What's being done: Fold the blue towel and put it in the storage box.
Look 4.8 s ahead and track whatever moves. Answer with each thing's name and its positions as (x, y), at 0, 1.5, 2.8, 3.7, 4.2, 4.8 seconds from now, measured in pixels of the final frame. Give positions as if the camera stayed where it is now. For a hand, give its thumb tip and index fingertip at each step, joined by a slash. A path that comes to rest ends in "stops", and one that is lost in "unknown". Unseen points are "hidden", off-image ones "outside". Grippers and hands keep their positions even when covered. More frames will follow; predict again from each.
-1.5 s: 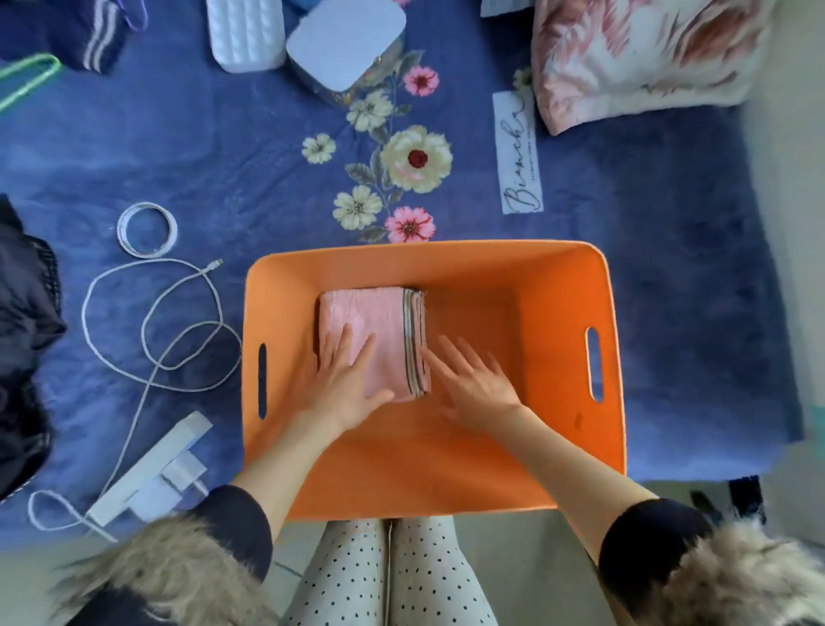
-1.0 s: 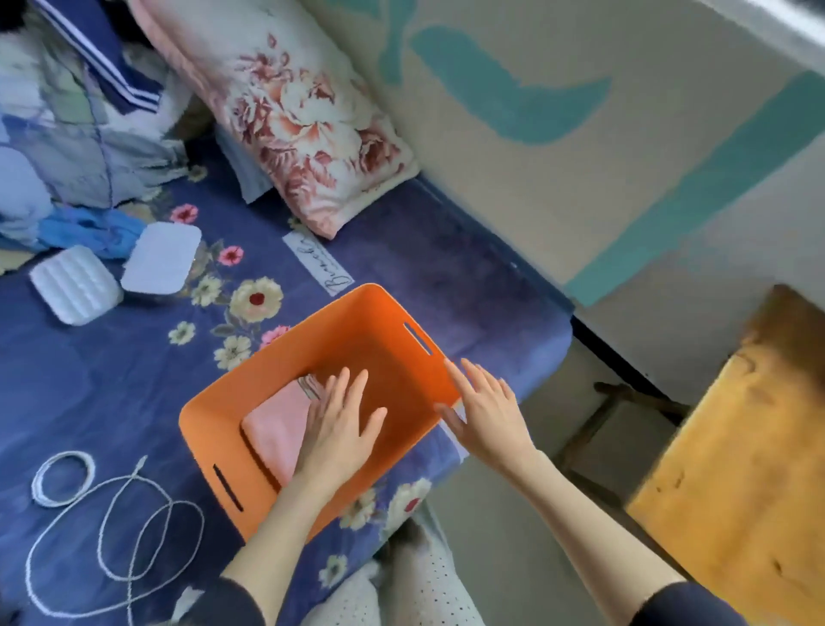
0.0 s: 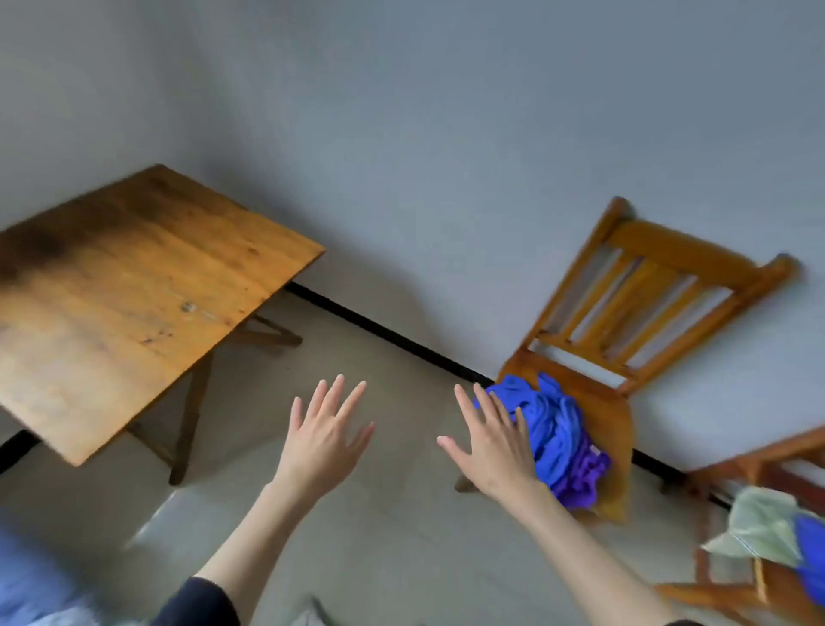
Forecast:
blue towel: (548, 423) (555, 411) (680, 228) (672, 219) (419, 211) (158, 263)
left hand: (372, 420)/(361, 374) (550, 433)/(559, 429) (672, 169)/(685, 165) (599, 145)/(599, 147) (337, 116)/(349, 118) (43, 206)/(45, 204)
right hand: (438, 432)/(459, 380) (565, 446)/(573, 453) (692, 256)/(683, 259) (616, 112)/(607, 128) (375, 121)/(416, 138) (217, 173)/(227, 173)

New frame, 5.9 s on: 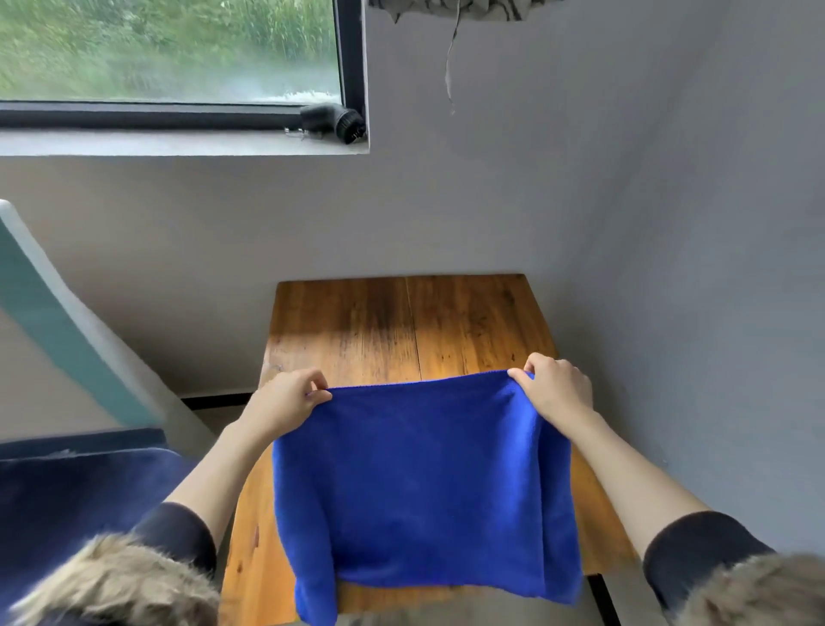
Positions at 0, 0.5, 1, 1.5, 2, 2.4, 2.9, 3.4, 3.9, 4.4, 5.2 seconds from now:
blue towel: (428, 484) (420, 423) (422, 424) (398, 422) (397, 423) (394, 423) (395, 422) (389, 421) (394, 420) (389, 426) (428, 423)
left hand: (326, 385)/(322, 389) (330, 342)/(339, 337) (312, 409)/(300, 410) (286, 385)/(289, 382) (303, 387)/(284, 370) (293, 455)/(287, 430) (264, 457)/(257, 467) (256, 459)/(240, 458) (252, 465)/(247, 453) (425, 462)/(419, 429) (474, 459)/(467, 436)
right hand: (513, 361)/(531, 376) (492, 339)/(491, 338) (384, 432)/(390, 388) (385, 442)/(390, 390) (385, 444)/(391, 391) (383, 440)/(387, 394) (352, 470)/(350, 421) (353, 462)/(350, 421) (375, 468)/(374, 431) (522, 447)/(534, 438) (587, 438)/(591, 440)

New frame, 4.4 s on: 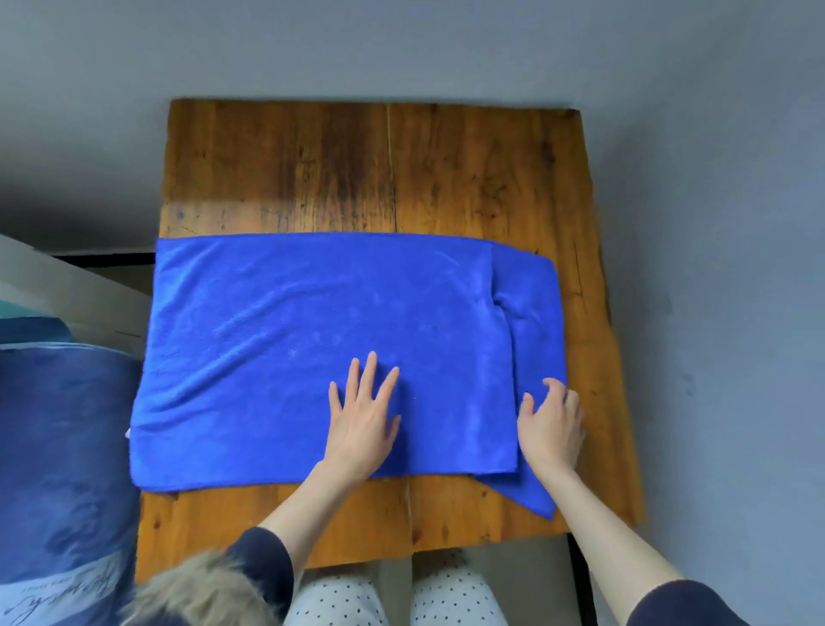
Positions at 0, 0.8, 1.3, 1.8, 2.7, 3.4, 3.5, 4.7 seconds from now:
blue towel: (351, 355) (404, 360) (390, 361) (388, 356) (376, 352) (435, 359) (421, 360) (309, 354)
left hand: (396, 409)/(392, 362) (462, 404)/(457, 370) (556, 414)/(531, 394) (514, 403)/(519, 408) (460, 381)/(456, 401) (572, 405)/(574, 416) (493, 406)/(495, 415) (174, 442)/(174, 441)
right hand: (529, 396)/(547, 382) (615, 382)/(621, 385) (611, 360)/(599, 364) (576, 352)/(566, 360) (622, 286)/(618, 290) (680, 215)/(684, 232) (632, 202)/(634, 219) (303, 299)/(306, 265)

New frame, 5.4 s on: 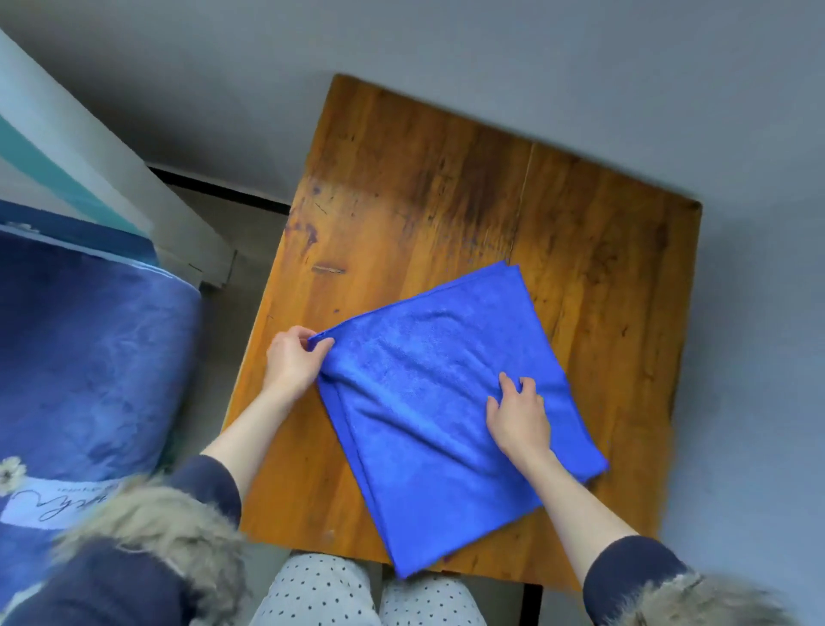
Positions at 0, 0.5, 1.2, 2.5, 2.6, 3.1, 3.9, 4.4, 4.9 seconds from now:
blue towel: (451, 413) (467, 436) (466, 440) (487, 424) (500, 407) outside outside outside (636, 407)
left hand: (326, 338)/(317, 339) (367, 323)/(360, 333) (360, 334)/(356, 337) (367, 302)/(363, 307) (367, 278)/(364, 281) (465, 53)/(471, 61) unknown
right hand: (492, 396)/(507, 370) (567, 339)/(567, 335) (548, 315)/(554, 306) (628, 332)/(635, 334) (676, 333)/(687, 333) outside outside outside outside

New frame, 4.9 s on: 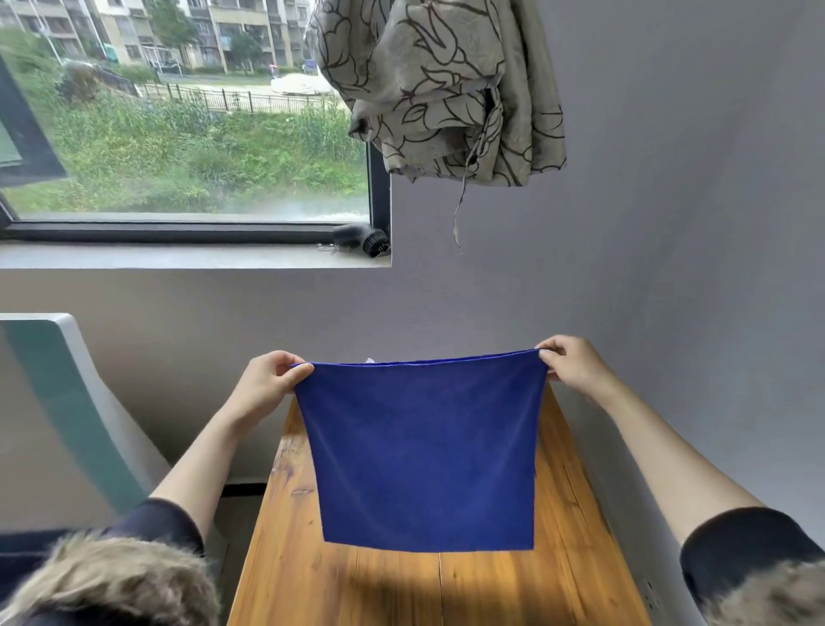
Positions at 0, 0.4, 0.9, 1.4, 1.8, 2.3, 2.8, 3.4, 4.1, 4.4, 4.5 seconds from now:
blue towel: (425, 452) (429, 382) (435, 554) (440, 572) (437, 562) (436, 562) (436, 558) (436, 558) (438, 559) (432, 574) (421, 569)
left hand: (308, 367)/(308, 372) (311, 350)/(312, 350) (332, 587)/(329, 594) (339, 546)/(339, 551) (346, 507)/(350, 509) (350, 501)/(354, 502) (378, 516)/(378, 494) (384, 554)/(376, 523) (338, 566)/(330, 570) (333, 561)/(329, 566) (326, 548)/(323, 551)
right hand: (545, 354)/(533, 357) (565, 331)/(553, 328) (563, 565)/(554, 567) (550, 542)/(543, 545) (527, 501)/(521, 502) (525, 500)/(521, 500) (480, 507)/(483, 488) (483, 537)/(491, 509) (402, 578)/(412, 541) (395, 587)/(409, 551) (401, 582)/(414, 549)

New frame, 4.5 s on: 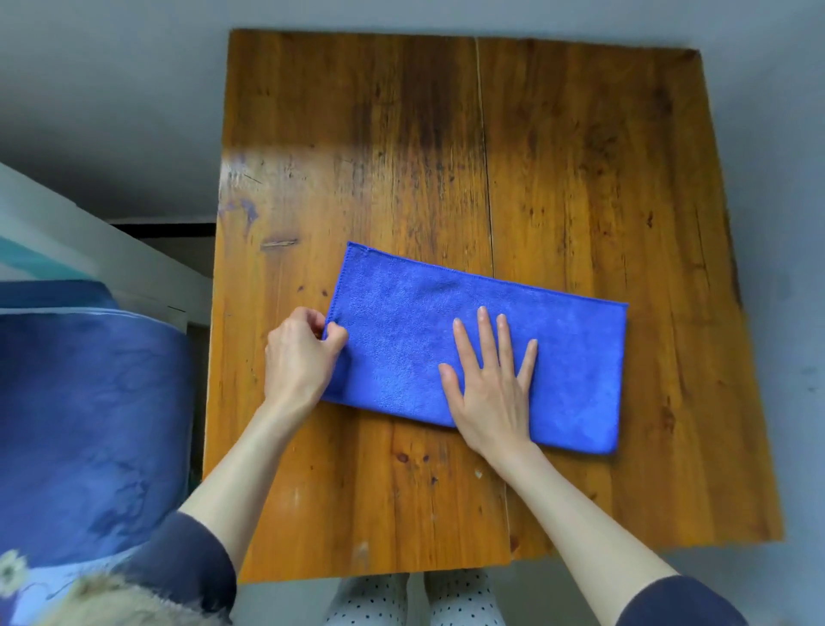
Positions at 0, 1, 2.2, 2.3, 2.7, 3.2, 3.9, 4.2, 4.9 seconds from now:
blue towel: (474, 351) (525, 346) (526, 346) (523, 346) (519, 348) (521, 349) (521, 349) (521, 349) (518, 358)
left hand: (331, 325)/(327, 329) (465, 307)/(481, 296) (502, 363)/(511, 334) (515, 375)/(517, 334) (545, 395)/(537, 350) (532, 334)/(538, 291) (509, 366)/(513, 323) (498, 348)/(504, 307) (479, 344)/(460, 313)
right hand: (445, 365)/(461, 324) (539, 395)/(549, 352) (579, 379)/(581, 388) (583, 379)/(583, 387) (590, 391)/(592, 386) (565, 337)/(583, 295) (545, 366)/(560, 327) (570, 368)/(586, 333) (572, 352)/(570, 371)

